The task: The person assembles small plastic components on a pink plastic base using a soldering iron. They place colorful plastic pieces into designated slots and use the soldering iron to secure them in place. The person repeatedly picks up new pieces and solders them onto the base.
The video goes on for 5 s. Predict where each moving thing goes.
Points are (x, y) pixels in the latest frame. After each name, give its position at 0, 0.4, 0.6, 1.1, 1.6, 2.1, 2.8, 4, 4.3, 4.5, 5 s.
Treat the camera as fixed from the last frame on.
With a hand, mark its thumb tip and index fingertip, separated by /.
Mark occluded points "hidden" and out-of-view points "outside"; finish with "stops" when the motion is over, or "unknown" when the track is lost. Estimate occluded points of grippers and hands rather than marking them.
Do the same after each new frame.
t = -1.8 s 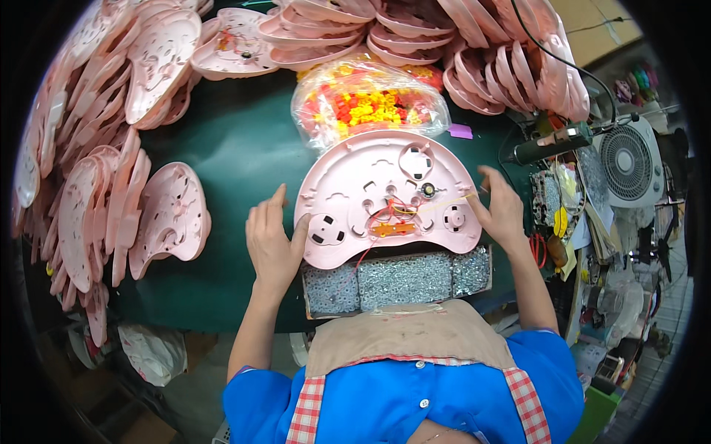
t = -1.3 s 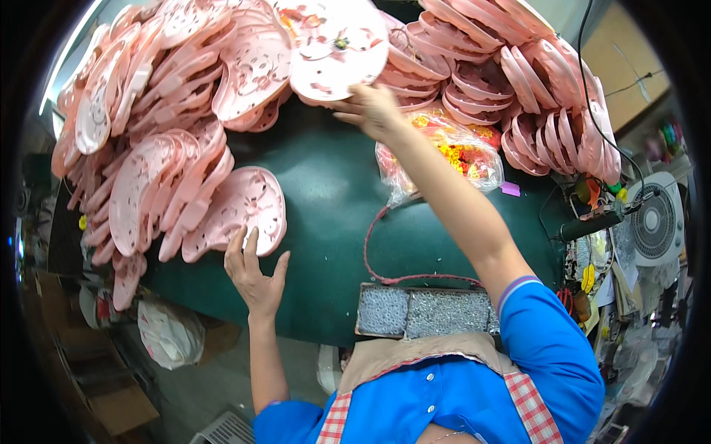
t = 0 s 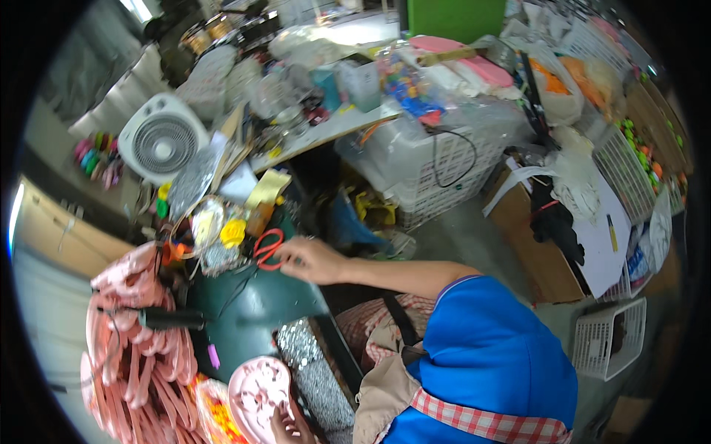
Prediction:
pink plastic base: (262, 397) (266, 379) (273, 419) stops
white paper packet of wired parts: (447, 81) (446, 71) (445, 69) (338, 266) outside outside outside outside outside outside outside
left hand: (295, 415)/(279, 406) (264, 363)/(251, 353) (287, 327)/(275, 314) (371, 271)/(360, 263) (391, 429)/(331, 427) outside outside outside outside outside outside
right hand: (287, 267)/(281, 252) (449, 88)/(454, 82) (445, 83)/(449, 77) (405, 290)/(392, 278) (235, 386)/(241, 384) outside outside outside outside outside outside

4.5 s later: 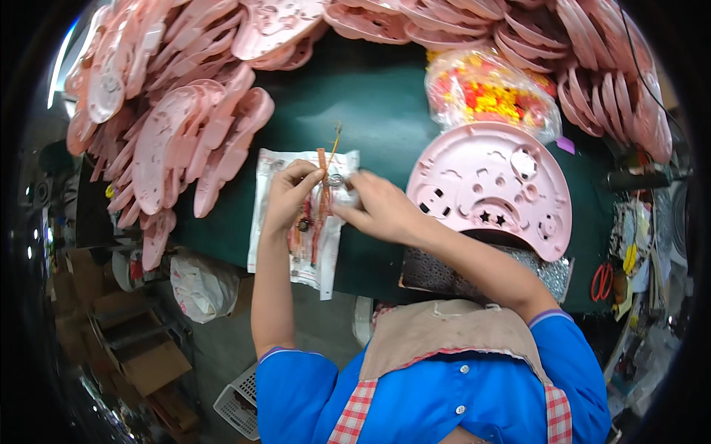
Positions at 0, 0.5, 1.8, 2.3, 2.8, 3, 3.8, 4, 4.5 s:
white paper packet of wired parts: (303, 220) (300, 216) (323, 202) stops
orange circuit board with wires: (323, 172) (371, 151) (315, 132) stops
left hand: (322, 175)/(324, 178) (292, 176)/(298, 174) (435, 183)/(443, 154) (469, 216)/(476, 209) (474, 221)/(481, 215) (474, 220)/(483, 215) (469, 268)/(467, 260) (472, 268)/(471, 265) (477, 279)/(486, 273)
right hand: (338, 213)/(343, 191) (382, 145)/(383, 149) (483, 217)/(481, 205) (502, 223)/(499, 214) (505, 233)/(503, 226) (511, 278)/(512, 272) (521, 264)/(519, 257) (522, 231)/(518, 222) (505, 228)/(507, 221)

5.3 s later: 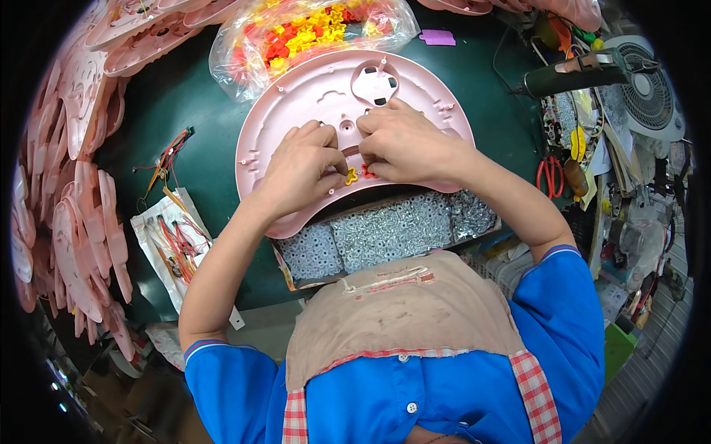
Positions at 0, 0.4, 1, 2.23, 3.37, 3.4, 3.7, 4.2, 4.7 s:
orange circuit board with wires: (153, 181) (153, 181) (153, 181) (153, 181) (146, 154) (127, 152) hidden (65, 130) (44, 133)
dark green electric screwdriver: (573, 75) (573, 75) (590, 111) (459, 352) (462, 286) (462, 284) (472, 303) (535, 309) (549, 281)
left hand: (339, 184)/(340, 175) (338, 178)/(339, 171) (339, 173)/(337, 163) (374, 256)/(372, 247) (137, 173)/(135, 172) (113, 171)/(114, 171) unknown
right hand: (376, 166)/(375, 160) (417, 141)/(416, 123) (555, 101)/(562, 57) (465, 314)/(481, 272) (477, 238)/(491, 178) (477, 237)/(492, 177) (478, 244)/(493, 185) (496, 248)/(514, 191) (501, 237)/(521, 178)

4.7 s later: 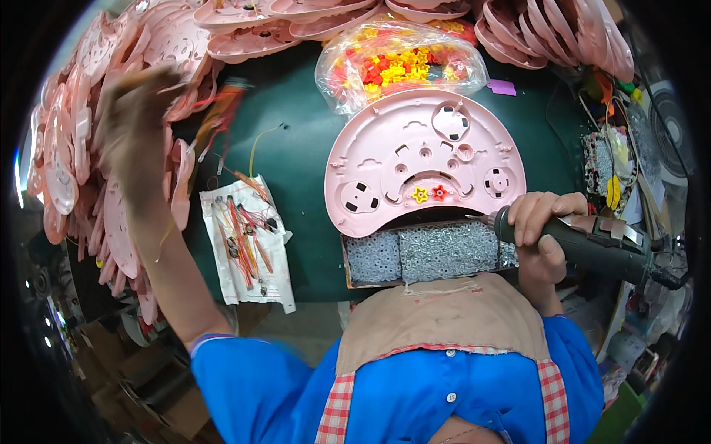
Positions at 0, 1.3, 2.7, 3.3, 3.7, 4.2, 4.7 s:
orange circuit board with wires: (150, 78) (436, 196) (426, 195) stops
dark green electric screwdriver: (575, 241) (541, 219) (568, 255) (558, 240) (562, 246) (533, 232) (516, 207)
left hand: (131, 92)/(143, 78) (429, 202)/(428, 192) (444, 252)/(450, 236) (425, 232)/(427, 221) (429, 240)/(436, 227) (402, 201)/(399, 191) (408, 208)/(407, 198)
right hand: (542, 243)/(557, 200) (484, 212)/(506, 176) (530, 282)/(556, 232) (515, 263)/(541, 208) (534, 276)/(554, 215) (471, 224)/(491, 184) (456, 200)/(477, 167)

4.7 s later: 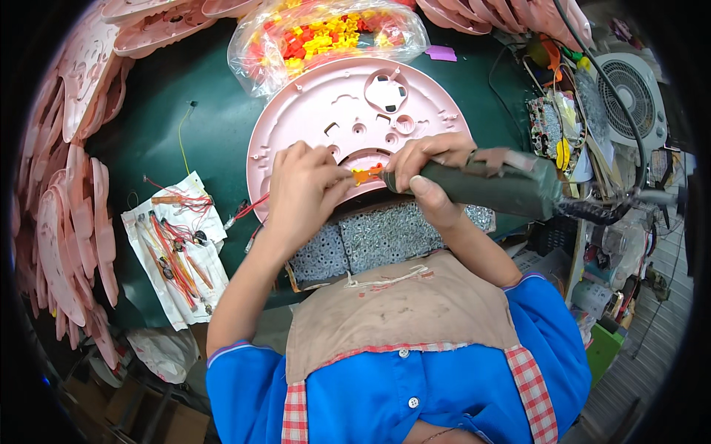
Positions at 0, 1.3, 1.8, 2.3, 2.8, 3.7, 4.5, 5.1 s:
dark green electric screwdriver: (478, 184) (443, 141) (380, 106) (476, 159) (470, 157) (470, 160) (556, 233) (587, 226)
left hand: (349, 190)/(347, 179) (239, 222)/(238, 215) (248, 209)/(248, 202) (248, 207)/(245, 195) (243, 211)/(238, 194) (247, 210)/(250, 194) (392, 132)/(405, 118) (452, 206)/(450, 191)
right hand: (408, 181)/(431, 141) (354, 168)/(363, 133) (322, 172)/(319, 137) (394, 170)/(405, 130) (392, 169)/(402, 134) (394, 168)/(408, 134) (510, 219)/(528, 194) (572, 241)/(583, 197)

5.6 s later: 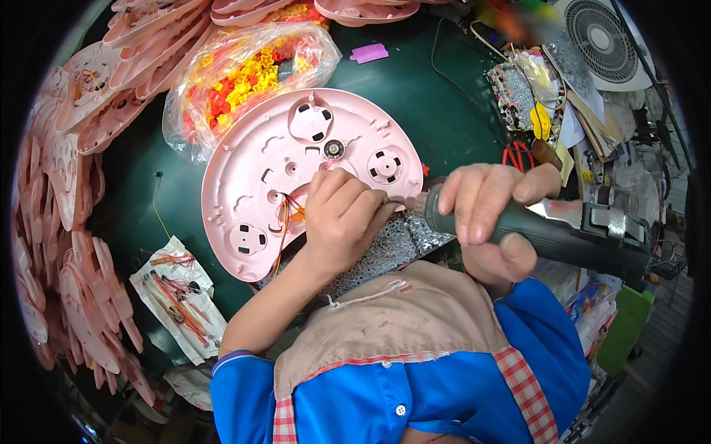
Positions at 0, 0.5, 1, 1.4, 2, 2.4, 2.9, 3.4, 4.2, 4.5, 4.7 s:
dark green electric screwdriver: (539, 228) (443, 124) (388, 111) (359, 89) (341, 110) (281, 136) (279, 149) (319, 57) stops
left hand: (390, 207)/(381, 195) (428, 241)/(429, 232) (402, 225)/(407, 210) (338, 159)/(329, 148) (347, 170)/(328, 153) (344, 180)/(320, 162) (328, 177)/(326, 167) (296, 251)/(284, 242) (256, 246)/(251, 245) (259, 246)/(252, 243) (276, 210)/(270, 205)
right hand: (501, 250)/(524, 185) (382, 128)/(396, 88) (373, 123)/(388, 89) (371, 127)/(382, 86) (410, 150)/(410, 87) (348, 133)/(359, 93) (314, 141)/(318, 106) (350, 217)/(346, 195) (310, 166)/(308, 163) (316, 160)/(305, 158) (332, 162)/(322, 156)

